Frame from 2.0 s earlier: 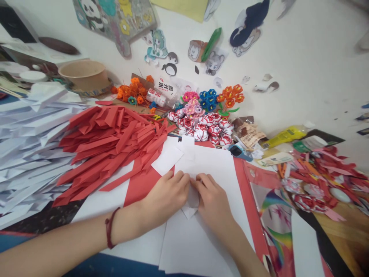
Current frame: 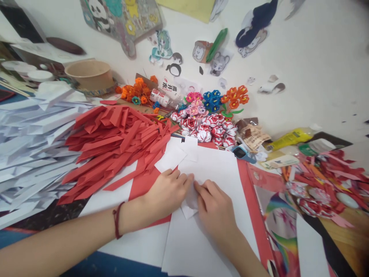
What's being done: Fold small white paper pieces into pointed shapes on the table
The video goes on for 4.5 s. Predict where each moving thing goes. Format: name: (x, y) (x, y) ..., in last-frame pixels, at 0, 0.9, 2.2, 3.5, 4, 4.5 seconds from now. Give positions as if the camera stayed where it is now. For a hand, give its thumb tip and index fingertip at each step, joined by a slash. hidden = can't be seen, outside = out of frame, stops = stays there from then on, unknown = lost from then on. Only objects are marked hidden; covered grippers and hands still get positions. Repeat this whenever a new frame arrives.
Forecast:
left hand: (183, 186)/(192, 177) (184, 189)/(192, 182) (180, 189)/(192, 178) (186, 194)/(190, 183) (187, 194)/(186, 187) (184, 192)/(183, 193)

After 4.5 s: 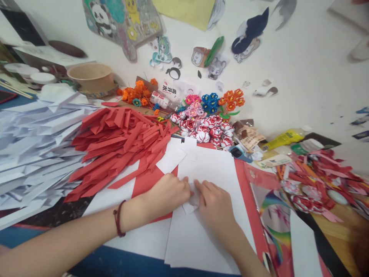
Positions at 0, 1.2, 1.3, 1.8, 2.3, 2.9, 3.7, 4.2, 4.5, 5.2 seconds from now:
folded white paper piece: (193, 199) (197, 199) (197, 198) (199, 188) (198, 173) (194, 181) (192, 180) stops
left hand: (185, 190)/(184, 191) (192, 187)/(187, 188) (191, 186)/(188, 187) (194, 179)/(191, 173) (189, 172)/(185, 171) (188, 177)/(186, 175) (186, 173)/(188, 173) (185, 172)/(190, 174) (185, 172)/(188, 177) (188, 183)/(184, 183)
right hand: (204, 191)/(195, 184) (209, 190)/(200, 194) (209, 188)/(200, 188) (207, 178)/(208, 185) (210, 175)/(210, 185) (203, 181)/(202, 183) (201, 178)/(199, 176) (203, 179)/(195, 175) (203, 180)/(195, 180) (198, 185)/(195, 185)

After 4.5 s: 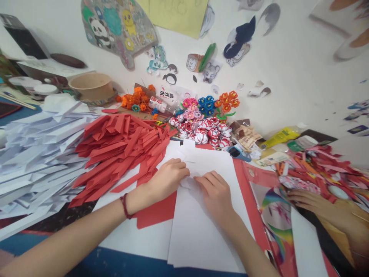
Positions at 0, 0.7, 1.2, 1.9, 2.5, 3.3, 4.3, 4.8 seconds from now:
left hand: (185, 174)/(188, 178) (188, 183)/(184, 184) (186, 185)/(183, 186) (185, 184)/(183, 188) (178, 180)/(182, 184) (184, 182)/(186, 182) (179, 175)/(183, 177) (177, 175)/(181, 177)
right hand: (202, 180)/(195, 180) (197, 185)/(195, 185) (197, 187)/(194, 188) (200, 187)/(193, 184) (206, 189)/(196, 182) (201, 189)/(194, 185) (205, 186)/(201, 185) (208, 186)/(202, 184)

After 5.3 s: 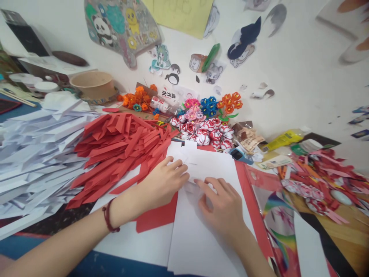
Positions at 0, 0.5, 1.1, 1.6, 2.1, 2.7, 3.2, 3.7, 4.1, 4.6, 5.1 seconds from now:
folded white paper piece: (193, 186) (192, 185) (195, 180) (194, 179) (195, 180) (194, 180) (195, 181) (195, 181) (195, 181) (194, 179) (198, 180)
left hand: (177, 181)/(187, 178) (182, 182)/(182, 183) (185, 182)/(182, 185) (185, 181)/(181, 184) (187, 179)/(185, 181) (184, 177)/(184, 182) (187, 178)/(185, 182) (186, 180)/(185, 184) (186, 180)/(185, 183) (183, 180)/(189, 178) (185, 180)/(201, 184)
right hand: (207, 194)/(197, 182) (202, 191)/(198, 182) (204, 186)/(200, 183) (206, 184)/(201, 187) (205, 182)/(204, 185) (203, 181)/(204, 184) (203, 181)/(205, 184) (202, 181)/(204, 185) (202, 181)/(205, 185) (203, 181)/(207, 182) (204, 181)/(207, 182)

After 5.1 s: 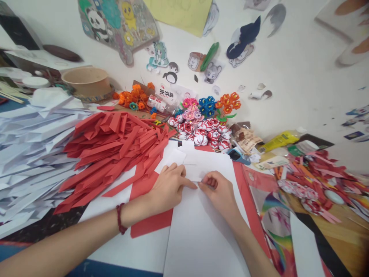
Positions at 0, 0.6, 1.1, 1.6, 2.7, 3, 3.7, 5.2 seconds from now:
left hand: (182, 182)/(198, 186) (178, 183)/(190, 188) (174, 186)/(181, 191) (172, 189)/(175, 193) (182, 174)/(184, 175) (185, 177)/(184, 175) (183, 190)/(183, 193) (180, 179)/(182, 181)
right hand: (202, 183)/(205, 184) (202, 183)/(205, 183) (202, 183)/(204, 183) (201, 182)/(204, 182) (204, 184)/(203, 172) (202, 182)/(199, 175) (206, 189)/(197, 189) (209, 185)/(203, 188)

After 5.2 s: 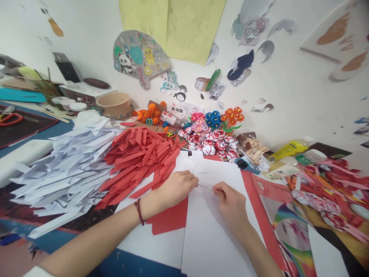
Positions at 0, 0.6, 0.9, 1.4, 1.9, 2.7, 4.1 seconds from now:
folded white paper piece: (204, 186) (94, 112) (64, 125) hidden hidden hidden hidden
small white paper square: (184, 165) (184, 165) (184, 165) (184, 165) (187, 162) (194, 171) (205, 168)
left hand: (192, 185)/(194, 187) (87, 118)/(87, 119) (61, 126)/(59, 128) (85, 125)/(89, 124) (191, 176)/(187, 172) (191, 179)/(190, 163) (193, 174)/(207, 164)
right hand: (219, 191)/(214, 194) (213, 194)/(206, 189) (212, 194)/(204, 189) (212, 196)/(203, 191) (213, 195)/(203, 191) (205, 178)/(202, 175) (209, 167)/(203, 172)

